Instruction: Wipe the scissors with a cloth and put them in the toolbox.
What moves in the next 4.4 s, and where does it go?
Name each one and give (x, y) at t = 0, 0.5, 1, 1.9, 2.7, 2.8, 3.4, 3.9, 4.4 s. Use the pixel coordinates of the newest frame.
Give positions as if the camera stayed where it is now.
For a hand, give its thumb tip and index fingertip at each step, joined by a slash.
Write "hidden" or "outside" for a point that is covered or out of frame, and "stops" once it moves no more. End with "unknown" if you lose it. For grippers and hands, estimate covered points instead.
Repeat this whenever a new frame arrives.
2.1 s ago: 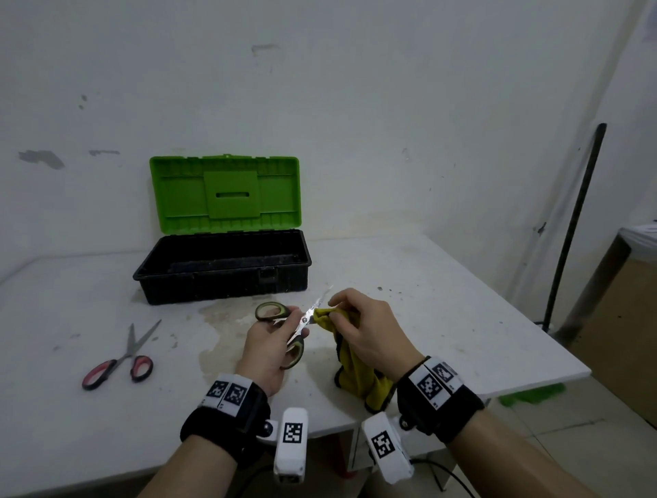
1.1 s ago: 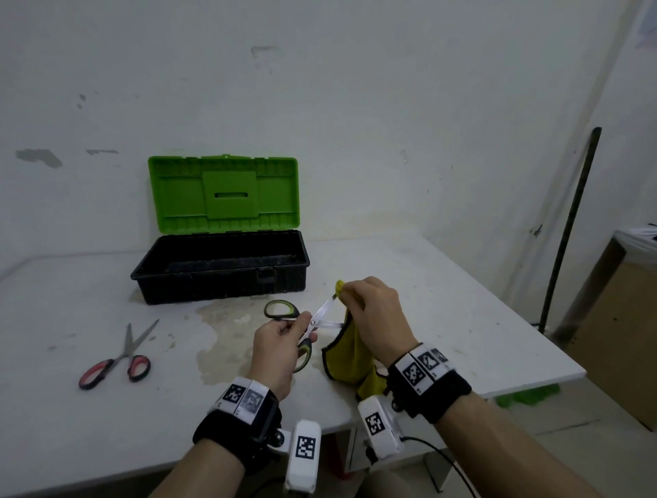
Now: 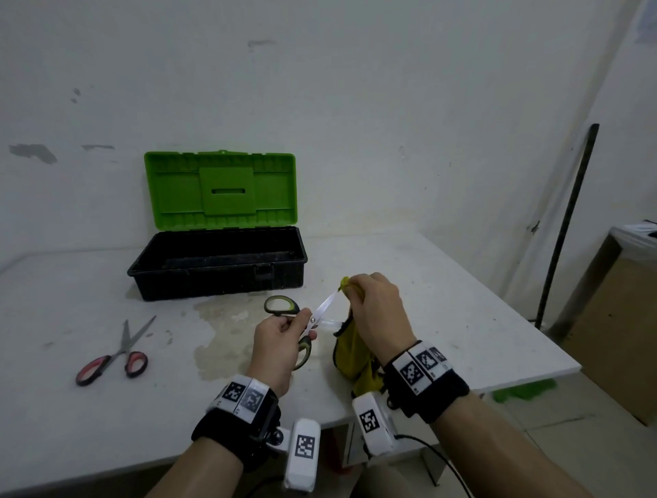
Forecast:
yellow cloth: (353, 351) (352, 355) (349, 367) (349, 362) (345, 382) (345, 382) (340, 388) (343, 386) (348, 385)
left hand: (304, 309)/(311, 319) (303, 309)/(309, 320) (302, 309)/(311, 319) (306, 316)/(314, 326) (300, 307)/(321, 319) (293, 308)/(315, 318) (297, 311)/(327, 320) (294, 307)/(325, 317) (296, 310)/(322, 322)
right hand: (349, 285)/(345, 289) (341, 286)/(338, 290) (327, 300)/(323, 304) (342, 289)/(342, 296) (323, 315)/(320, 322) (324, 315)/(321, 320) (311, 326)/(306, 328) (314, 320)/(313, 324) (323, 323)/(321, 327)

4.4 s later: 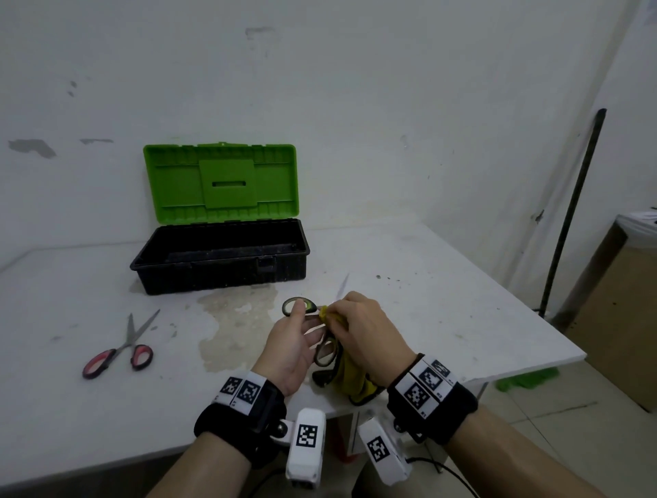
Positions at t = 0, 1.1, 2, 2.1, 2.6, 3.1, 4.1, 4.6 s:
green-handled scissors: (320, 318) (320, 318) (323, 316) (323, 319) (314, 309) (301, 291) (313, 285) (301, 293)
yellow cloth: (352, 375) (359, 374) (359, 382) (361, 382) (361, 373) (354, 329) stops
left hand: (300, 302)/(326, 313) (296, 301)/(322, 311) (306, 305)/(331, 315) (301, 306)/(327, 317) (285, 298)/(311, 305) (276, 282)/(299, 287) (283, 300)/(289, 305) (290, 308)/(288, 310)
right hand: (327, 314)/(325, 319) (328, 316)/(324, 317) (324, 328)/(323, 331) (327, 332)/(324, 333) (341, 329)/(342, 338) (355, 282)/(355, 284) (323, 300)/(322, 313) (307, 299)/(308, 311)

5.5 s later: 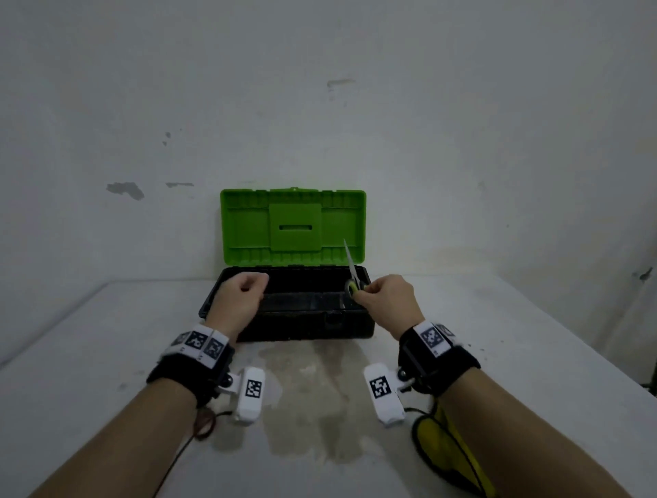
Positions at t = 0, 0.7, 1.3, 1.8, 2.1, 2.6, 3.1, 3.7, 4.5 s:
red-handled scissors: (207, 416) (207, 416) (207, 416) (207, 416) (207, 416) (196, 404) (267, 371) (375, 422) (382, 413)
yellow cloth: (447, 444) (447, 444) (447, 444) (447, 444) (447, 444) (449, 444) (453, 447) (453, 491) outside
left hand: (265, 272)/(268, 279) (211, 285)/(223, 295) (212, 290)/(215, 295) (224, 351)/(211, 338) (207, 396)/(191, 397) (177, 410)/(171, 407) (262, 374)/(264, 375) (367, 410)/(370, 420) (394, 418)/(378, 415)
right hand: (353, 291)/(365, 307) (274, 305)/(291, 302) (280, 298)/(289, 302) (350, 336)/(359, 347) (416, 384)/(421, 380) (442, 375)/(450, 383) (420, 350)/(425, 361) (390, 382)/(390, 375) (389, 403)/(387, 380)

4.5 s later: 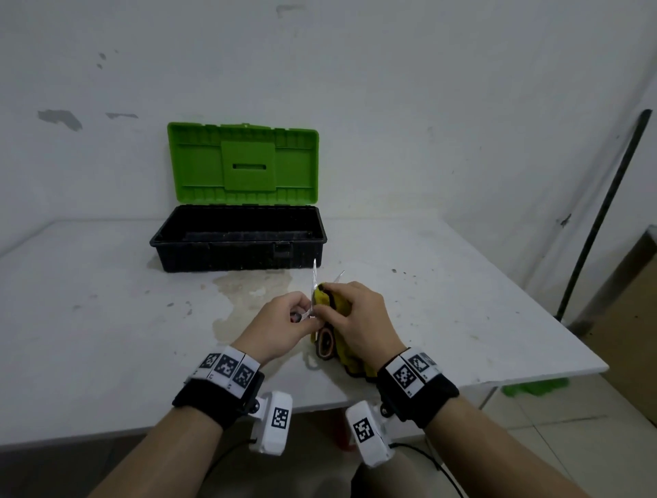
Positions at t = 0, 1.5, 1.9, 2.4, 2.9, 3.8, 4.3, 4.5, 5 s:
red-handled scissors: (314, 313) (317, 309) (318, 311) (321, 308) (318, 314) (316, 313) (304, 294) (300, 294) (295, 299)
yellow cloth: (344, 344) (359, 334) (352, 344) (353, 345) (347, 340) (347, 340) (342, 336) (341, 335) (332, 354)
left hand: (324, 317)/(312, 316) (318, 307)/(315, 310) (321, 313)/(318, 314) (320, 311)/(320, 315) (319, 316)/(315, 319) (309, 316)/(311, 308) (301, 283)/(304, 285) (295, 281)/(298, 289) (302, 288)/(308, 292)
right hand: (319, 303)/(320, 287) (356, 276)/(345, 268) (340, 288)/(334, 292) (332, 304)/(324, 294) (338, 295)/(330, 294) (335, 293)/(329, 295) (330, 292)/(324, 292) (329, 292)/(322, 288) (315, 296)/(316, 295)

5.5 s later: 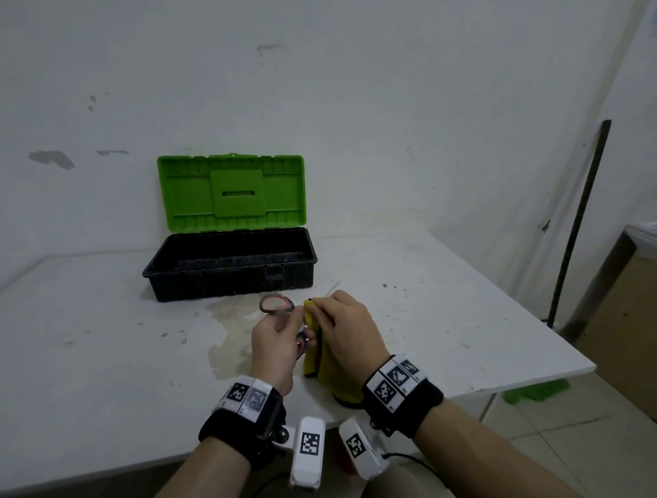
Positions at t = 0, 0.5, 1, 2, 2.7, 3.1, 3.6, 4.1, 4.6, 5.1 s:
yellow cloth: (328, 362) (332, 364) (330, 367) (341, 353) (347, 341) (338, 351) (337, 351) (327, 374) (327, 374) (328, 368)
left hand: (299, 308)/(307, 316) (299, 312)/(306, 320) (298, 307)/(307, 317) (295, 307)/(302, 317) (295, 307)/(300, 318) (295, 308)/(302, 318) (296, 308)/(304, 319) (286, 306)/(308, 310) (288, 307)/(309, 309) (283, 304)/(304, 305)
right hand: (312, 307)/(310, 308) (319, 300)/(315, 299) (314, 312)/(312, 305) (335, 294)/(329, 292) (354, 275)/(350, 273) (334, 290)/(327, 290) (330, 295)/(325, 297) (307, 316)/(301, 321) (305, 317)/(308, 327) (313, 311)/(313, 315)

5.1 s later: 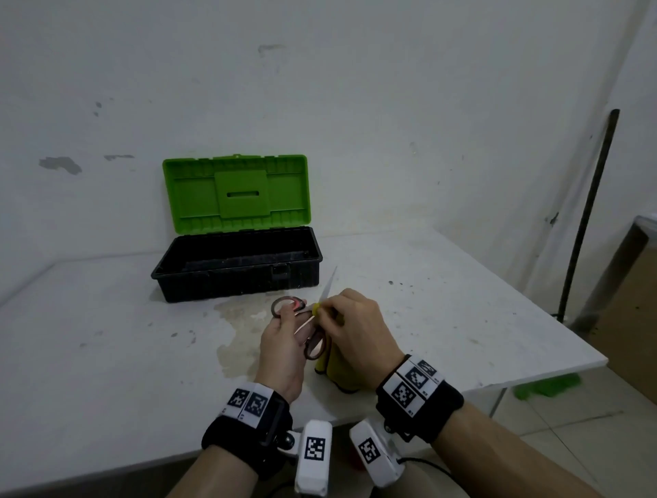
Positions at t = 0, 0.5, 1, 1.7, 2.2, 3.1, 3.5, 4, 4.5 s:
yellow cloth: (336, 365) (336, 373) (342, 367) (347, 378) (344, 367) (345, 373) (350, 369) (349, 366) (356, 351)
left hand: (290, 302)/(310, 303) (296, 304)/(318, 308) (298, 302)/(318, 307) (291, 301)/(308, 306) (290, 299)/(308, 303) (295, 297)/(315, 301) (286, 299)/(305, 302) (292, 296)/(312, 300) (305, 318)/(314, 311)
right hand: (319, 308)/(320, 313) (316, 312)/(315, 319) (328, 307)/(325, 312) (318, 330)/(311, 330) (329, 317)/(324, 319) (329, 311)/(327, 316) (337, 314)/(334, 317) (334, 308)/(329, 308) (345, 293)/(342, 291)

